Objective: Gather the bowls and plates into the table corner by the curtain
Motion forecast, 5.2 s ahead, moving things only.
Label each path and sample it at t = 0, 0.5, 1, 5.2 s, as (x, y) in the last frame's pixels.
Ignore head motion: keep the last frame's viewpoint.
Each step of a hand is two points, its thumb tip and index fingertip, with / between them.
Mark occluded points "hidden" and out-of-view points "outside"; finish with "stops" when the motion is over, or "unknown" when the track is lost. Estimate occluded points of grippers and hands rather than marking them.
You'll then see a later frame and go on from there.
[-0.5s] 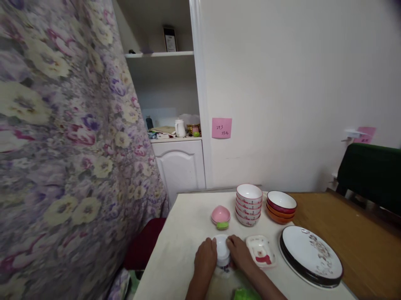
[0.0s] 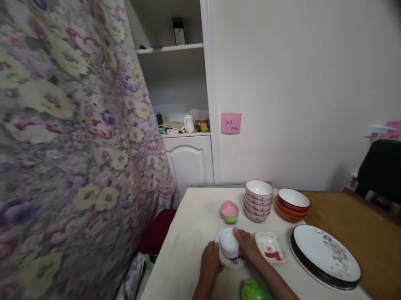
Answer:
stack of small white bowls: (229, 243) (224, 250) outside hidden
small white plate with red flowers: (231, 256) (226, 265) outside outside
pink peach-shaped bowls: (229, 211) (229, 211) (229, 211) (237, 233)
left hand: (215, 244)/(219, 245) (212, 251)/(213, 250) outside unknown
right hand: (237, 230)/(234, 233) (231, 235)/(227, 243) (184, 273)/(179, 277) (242, 229)/(243, 231)

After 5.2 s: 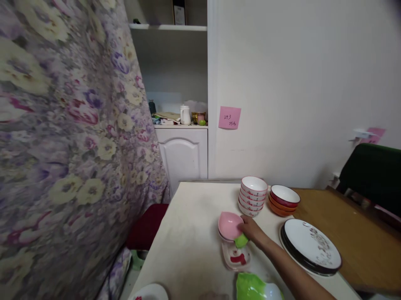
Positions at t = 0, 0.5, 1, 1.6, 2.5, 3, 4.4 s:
pink peach-shaped bowls: (232, 227) (235, 244) (235, 245) (235, 245) (168, 251) (163, 255) (154, 248)
square dishes with red cartoon print: (236, 256) (236, 256) (236, 256) (236, 265) (156, 275) (150, 276) hidden
right hand: (237, 223)/(237, 226) (250, 245)/(247, 241) (249, 241)/(246, 243) (243, 236)/(241, 247) (172, 249)/(173, 254) (169, 256)/(170, 259) (368, 280)/(359, 275)

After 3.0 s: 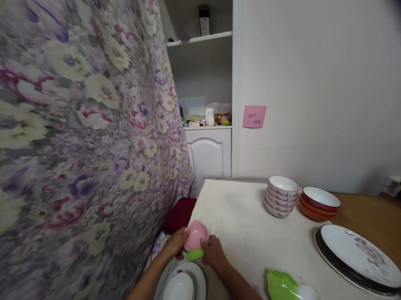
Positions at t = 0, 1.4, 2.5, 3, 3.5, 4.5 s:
square dishes with red cartoon print: (188, 252) hidden (207, 233) stops
stack of large dark-rimmed floral plates: (358, 260) (358, 260) (349, 248) (351, 250) (349, 251) (343, 238)
left hand: (190, 229)/(189, 237) (224, 210)/(222, 208) (327, 228)/(311, 224) (325, 231)/(315, 226) (309, 223)/(305, 224) (263, 184)/(269, 190)
right hand: (202, 238)/(203, 241) outside (380, 244)/(368, 245) (376, 244)/(366, 244) (375, 239)/(374, 242) unknown

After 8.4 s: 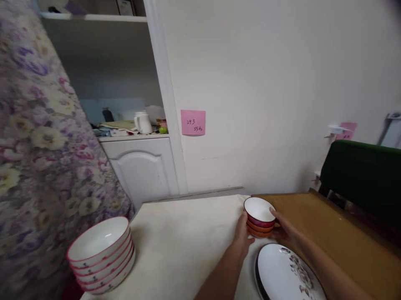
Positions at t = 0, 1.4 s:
stack of red and orange bowls: (259, 217) (147, 271)

